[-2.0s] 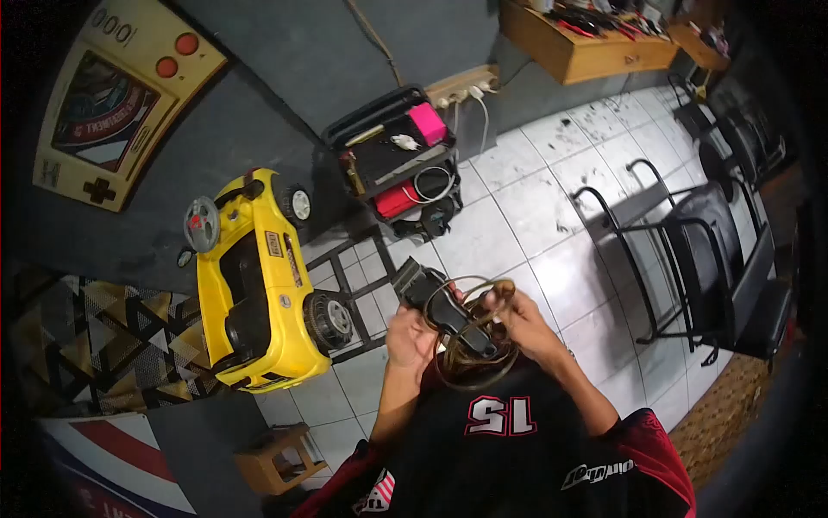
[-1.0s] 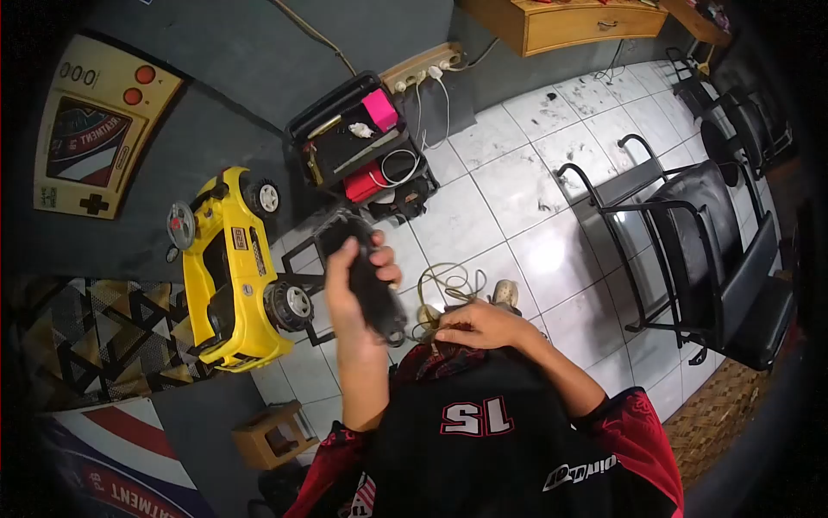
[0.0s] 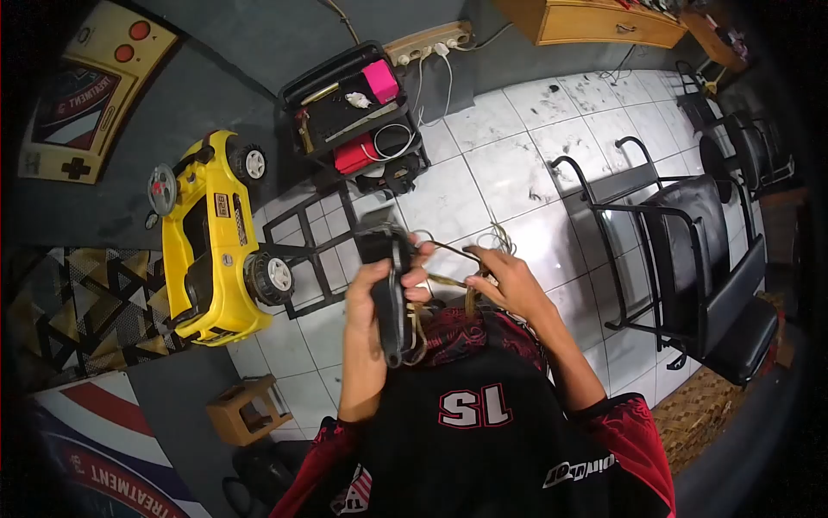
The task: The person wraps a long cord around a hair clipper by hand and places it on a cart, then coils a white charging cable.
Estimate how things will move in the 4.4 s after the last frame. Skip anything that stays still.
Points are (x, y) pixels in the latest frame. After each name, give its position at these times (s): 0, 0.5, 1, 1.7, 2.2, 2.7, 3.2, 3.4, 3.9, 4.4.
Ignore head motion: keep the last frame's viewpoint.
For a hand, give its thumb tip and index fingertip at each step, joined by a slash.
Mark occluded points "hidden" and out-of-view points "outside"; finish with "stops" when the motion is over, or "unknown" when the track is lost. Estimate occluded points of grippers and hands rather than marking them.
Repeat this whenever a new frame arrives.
black and cream corded hair clipper: (387, 285) (249, 306) (217, 333) (319, 300) (351, 285) (253, 275) (310, 288) (331, 292) (193, 334) (366, 274)
left hand: (376, 267)/(413, 239) (219, 323)/(244, 242) (219, 382)/(230, 282) (317, 303)/(334, 246) (354, 281)/(379, 233) (236, 285)/(244, 207) (310, 293)/(316, 233) (333, 301)/(350, 234) (171, 361)/(143, 279) (377, 270)/(368, 224)
right hand: (475, 272)/(472, 255) (501, 307)/(497, 273) (428, 274)/(421, 246) (413, 231)/(410, 242) (409, 238)/(414, 227) (427, 230)/(433, 234) (402, 221)/(406, 234) (390, 260)/(400, 265) (467, 257)/(471, 254) (409, 226)/(413, 224)

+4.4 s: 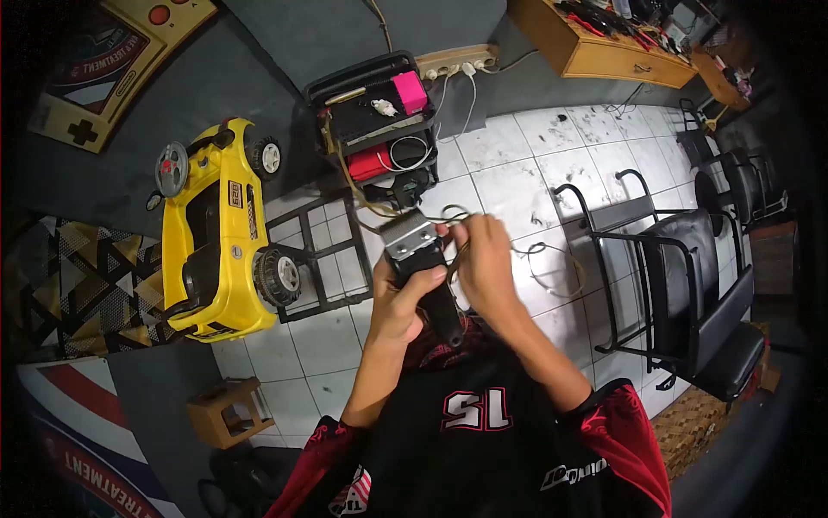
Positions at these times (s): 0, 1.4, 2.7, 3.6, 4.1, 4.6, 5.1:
black and cream corded hair clipper: (424, 275) (281, 295) (241, 341) (433, 294) (405, 312) (438, 311) (334, 325)
left hand: (439, 271)/(428, 225) (240, 289)/(264, 205) (187, 369)/(160, 267) (443, 271)/(461, 243) (392, 304)/(436, 268) (458, 302)/(462, 274) (307, 355)/(329, 265)
right hand: (459, 233)/(464, 232) (492, 279)/(489, 273) (485, 277)/(486, 276) (478, 232)/(484, 223) (479, 231)/(480, 226) (477, 256)/(468, 230) (492, 263)/(493, 238)

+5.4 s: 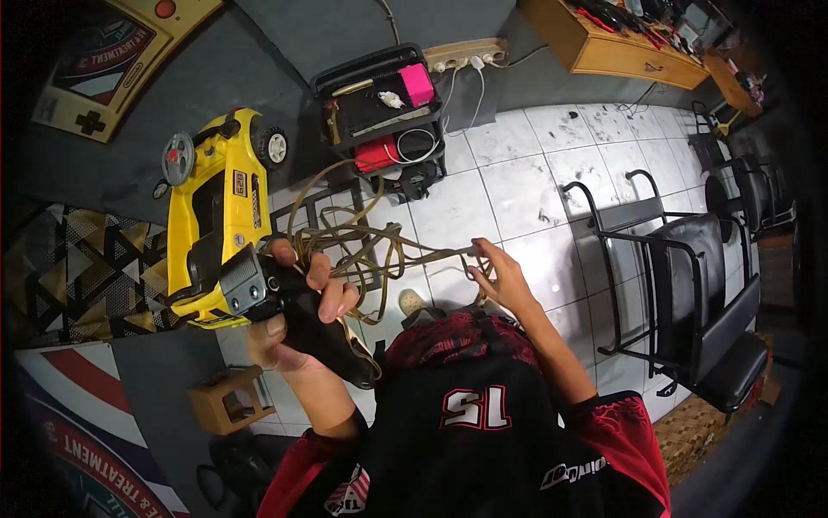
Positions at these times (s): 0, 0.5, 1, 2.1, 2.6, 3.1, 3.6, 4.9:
black and cream corded hair clipper: (300, 315) (267, 307) (292, 292) (273, 296) (289, 305) (363, 321) (359, 321) (357, 309)
left hand: (272, 336)/(281, 241) (241, 317)/(248, 233) (281, 270)/(291, 231) (265, 296)/(260, 226) (300, 310)/(291, 234) (380, 322)/(372, 266) (366, 317)/(369, 266) (355, 287)/(375, 251)
right hand: (475, 269)/(474, 240) (513, 238)/(508, 236) (530, 239)/(535, 235) (527, 267)/(525, 272) (523, 248)/(516, 225) (464, 278)/(469, 247) (451, 290)/(441, 293) (526, 256)/(520, 281)

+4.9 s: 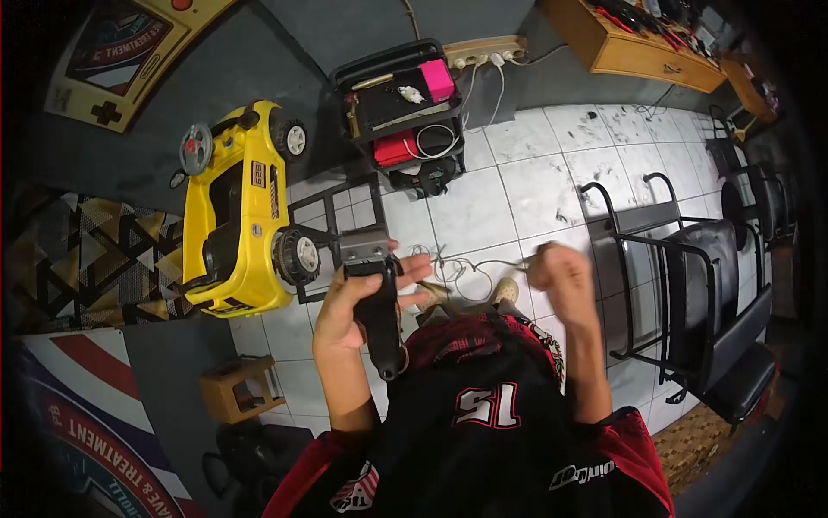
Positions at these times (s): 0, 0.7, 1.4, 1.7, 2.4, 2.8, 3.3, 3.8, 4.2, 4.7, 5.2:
black and cream corded hair clipper: (375, 300) (404, 307) (423, 293) (425, 310) (438, 319) (443, 310) (452, 269) (493, 333) (507, 351) (489, 339) (454, 264)
left hand: (374, 278)/(395, 243) (391, 272)/(439, 252) (404, 259)/(429, 249) (421, 268)/(451, 284) (459, 299)/(472, 271) (442, 269)/(464, 274) (403, 249)/(429, 229) (423, 320)/(472, 303) (472, 363)/(515, 355) (478, 358)/(501, 344) (460, 292)/(454, 254)
right hand: (545, 253)/(539, 278) (461, 302)/(441, 273) (461, 242)/(462, 235) (434, 250)/(458, 245) (479, 255)/(477, 255) (502, 238)/(495, 222) (451, 315)/(468, 248) (505, 352)/(493, 305) (525, 396)/(486, 336) (538, 332)/(500, 286) (517, 259)/(517, 261)

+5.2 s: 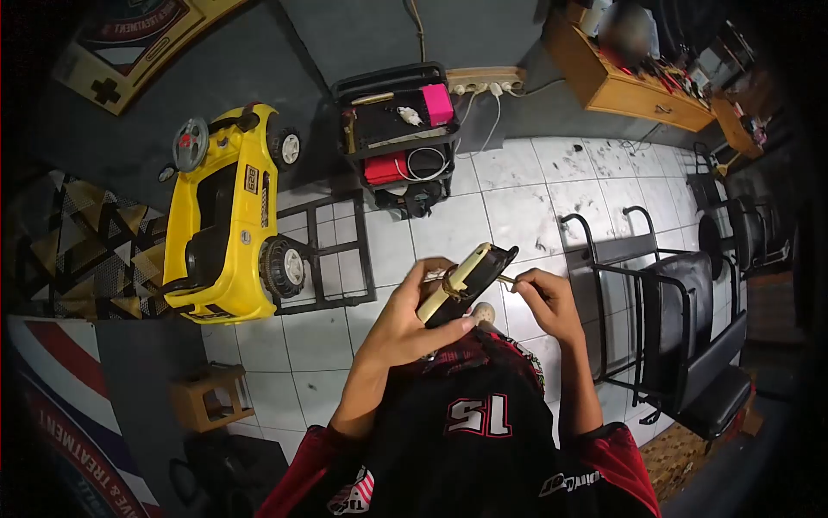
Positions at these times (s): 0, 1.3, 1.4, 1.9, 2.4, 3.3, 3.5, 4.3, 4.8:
black and cream corded hair clipper: (462, 289) (416, 349) (409, 348) (400, 355) (426, 329) (469, 296) (475, 299) (492, 282) (470, 291)
left hand: (467, 316)/(461, 279) (401, 373)/(431, 331) (392, 368)/(421, 324) (381, 376)/(410, 335) (410, 343)/(440, 288) (473, 326)/(473, 261) (469, 328)/(491, 273) (501, 304)/(491, 258) (488, 312)/(474, 259)
right hand: (513, 286)/(513, 288) (440, 282)/(439, 275) (438, 281)/(437, 274) (415, 289)/(414, 284) (480, 274)/(477, 269) (512, 274)/(508, 276) (527, 267)/(517, 294) (525, 271)/(519, 281) (493, 268)/(489, 261)

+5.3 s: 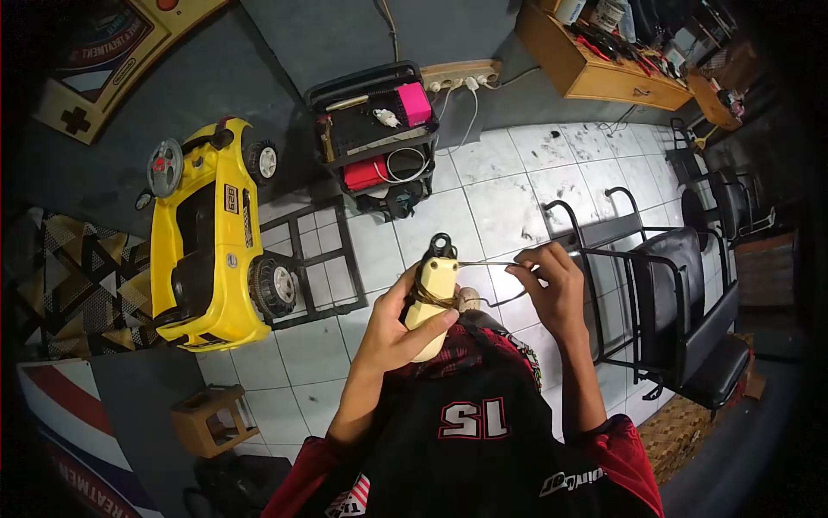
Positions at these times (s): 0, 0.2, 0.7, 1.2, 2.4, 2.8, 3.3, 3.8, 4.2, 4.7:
black and cream corded hair clipper: (431, 298) (420, 295) (443, 302) (473, 353) (470, 332) (465, 336) (401, 291) (453, 347) (458, 331) (459, 328)
left hand: (451, 316)/(443, 269) (442, 309)/(433, 263) (455, 317)/(443, 280) (478, 375)/(483, 328) (482, 349)/(486, 275) (480, 349)/(471, 287) (405, 282)/(414, 257) (483, 344)/(493, 331) (473, 330)/(488, 317) (475, 326)/(491, 310)
right hand: (511, 269)/(517, 256) (512, 261)/(514, 251) (507, 321)/(512, 322) (489, 289)/(482, 280) (507, 314)/(484, 296) (489, 313)/(480, 306) (515, 314)/(515, 300) (506, 320)/(502, 297) (503, 326)/(501, 273) (509, 309)/(509, 277)

